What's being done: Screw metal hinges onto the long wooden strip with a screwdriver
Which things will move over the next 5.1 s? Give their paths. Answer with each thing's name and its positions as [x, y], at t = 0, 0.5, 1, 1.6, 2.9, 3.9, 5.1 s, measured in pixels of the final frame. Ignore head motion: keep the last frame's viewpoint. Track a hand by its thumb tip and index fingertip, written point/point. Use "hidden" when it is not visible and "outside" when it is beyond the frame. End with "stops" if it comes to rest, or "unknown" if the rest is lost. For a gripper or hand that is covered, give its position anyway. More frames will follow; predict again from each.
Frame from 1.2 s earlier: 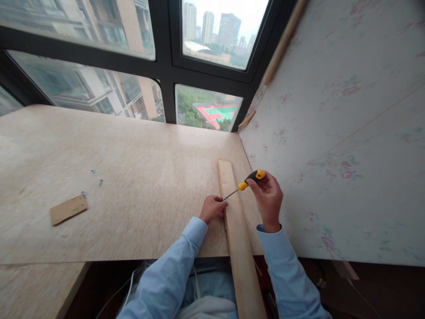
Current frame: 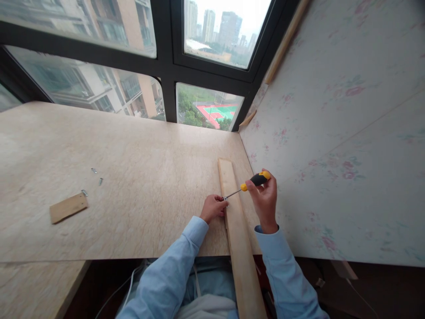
yellow and black screwdriver: [247, 185] [248, 186] [249, 187] [250, 188] [251, 189] [257, 190] [259, 186]
right hand: [248, 182]/[261, 172] [249, 182]/[264, 172] [251, 182]/[266, 179] [256, 182]/[268, 178] [256, 183]/[267, 175] [259, 183]/[272, 176] [253, 193]/[259, 188]

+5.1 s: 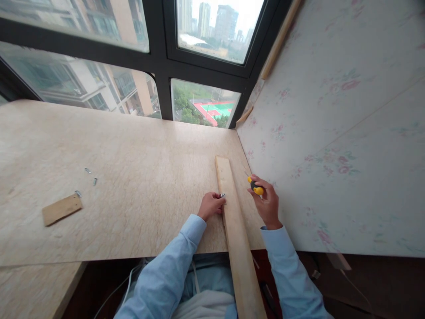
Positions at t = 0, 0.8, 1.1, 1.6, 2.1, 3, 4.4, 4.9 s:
yellow and black screwdriver: [253, 183] [244, 192] stops
small silver screw: [224, 194] [224, 194] [224, 194] [224, 194] [224, 194] [223, 196] [94, 190] hidden
right hand: [250, 190]/[256, 185] [250, 204]/[240, 200] [250, 204]/[237, 200] [250, 206]/[236, 200] [240, 192]/[236, 191] [226, 195]/[227, 198] [100, 194]/[94, 195] [110, 204]/[102, 207]

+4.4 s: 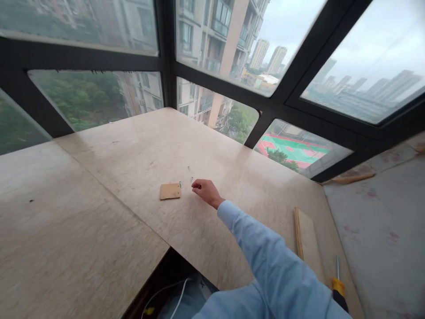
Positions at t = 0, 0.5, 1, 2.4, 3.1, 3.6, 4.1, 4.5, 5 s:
long wooden strip: [310, 253] [310, 253] [310, 253] [271, 257] [207, 210] [201, 207] stops
small metal hinge: hidden hidden hidden [242, 226] [169, 203] [163, 204] [169, 201] [174, 193] [180, 186]
right hand: [194, 190]/[191, 189] [200, 203]/[194, 203] [298, 265]/[289, 259] [266, 267]/[284, 252] [201, 207]/[216, 195] [195, 205]/[210, 194] [197, 206]/[210, 196] [225, 253]/[225, 236] [238, 276]/[233, 263]

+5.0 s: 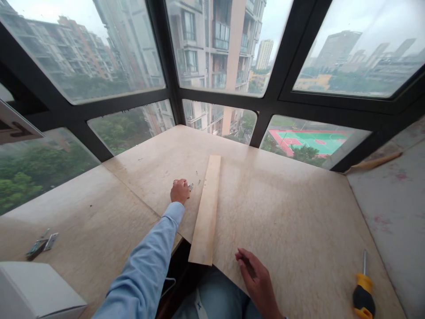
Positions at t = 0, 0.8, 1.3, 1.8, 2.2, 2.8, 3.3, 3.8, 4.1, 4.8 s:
long wooden strip: [208, 206] [200, 199] [190, 197] [190, 197] [190, 197] [190, 197] [190, 197] [189, 196] [189, 198] [225, 194]
left hand: [185, 181]/[186, 181] [208, 208]/[212, 196] [217, 209]/[216, 202] [248, 215]/[252, 214] [248, 215]/[251, 214] [247, 215]/[251, 214] [222, 197]/[219, 208] [198, 201]/[188, 191] [196, 202]/[186, 189] [228, 205]/[211, 187]
right hand: [240, 262]/[237, 252] [241, 264]/[238, 253] [241, 262]/[238, 252] [285, 245]/[280, 258] [291, 237]/[287, 244] [293, 238]/[288, 244] [291, 241]/[288, 248] [288, 244]/[285, 244] [289, 245]/[286, 244] [293, 244]/[287, 240]

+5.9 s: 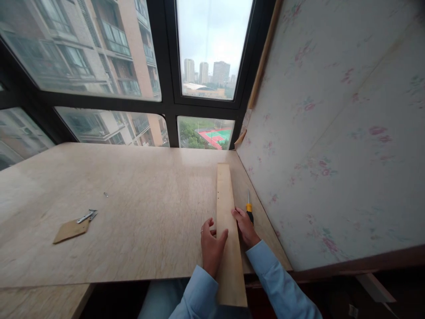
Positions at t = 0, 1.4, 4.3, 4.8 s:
long wooden strip: [228, 226] [238, 225] [230, 221] [230, 221]
left hand: [225, 229]/[213, 219] [231, 234]/[231, 227] [82, 225]/[94, 216] [82, 225]/[94, 216]
right hand: [231, 209]/[229, 211] [234, 244]/[240, 221] unknown

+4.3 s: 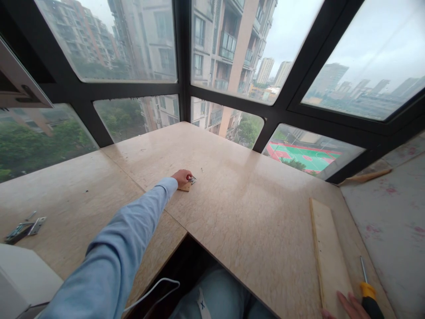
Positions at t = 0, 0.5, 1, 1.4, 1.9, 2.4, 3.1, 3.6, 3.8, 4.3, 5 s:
small metal hinge: [191, 178] [191, 179] [209, 176] [281, 206] [327, 238] [329, 227] [304, 221] [297, 220] [298, 219] [297, 218] [317, 232]
left hand: [186, 182]/[192, 179] [186, 181]/[192, 179] [210, 178]/[208, 177] [273, 205]/[264, 206] [311, 241]/[306, 244] [311, 236]/[310, 238] [296, 233]/[295, 232] [292, 233]/[289, 231] [293, 233]/[287, 230] [295, 230]/[283, 226] [308, 240]/[295, 238]

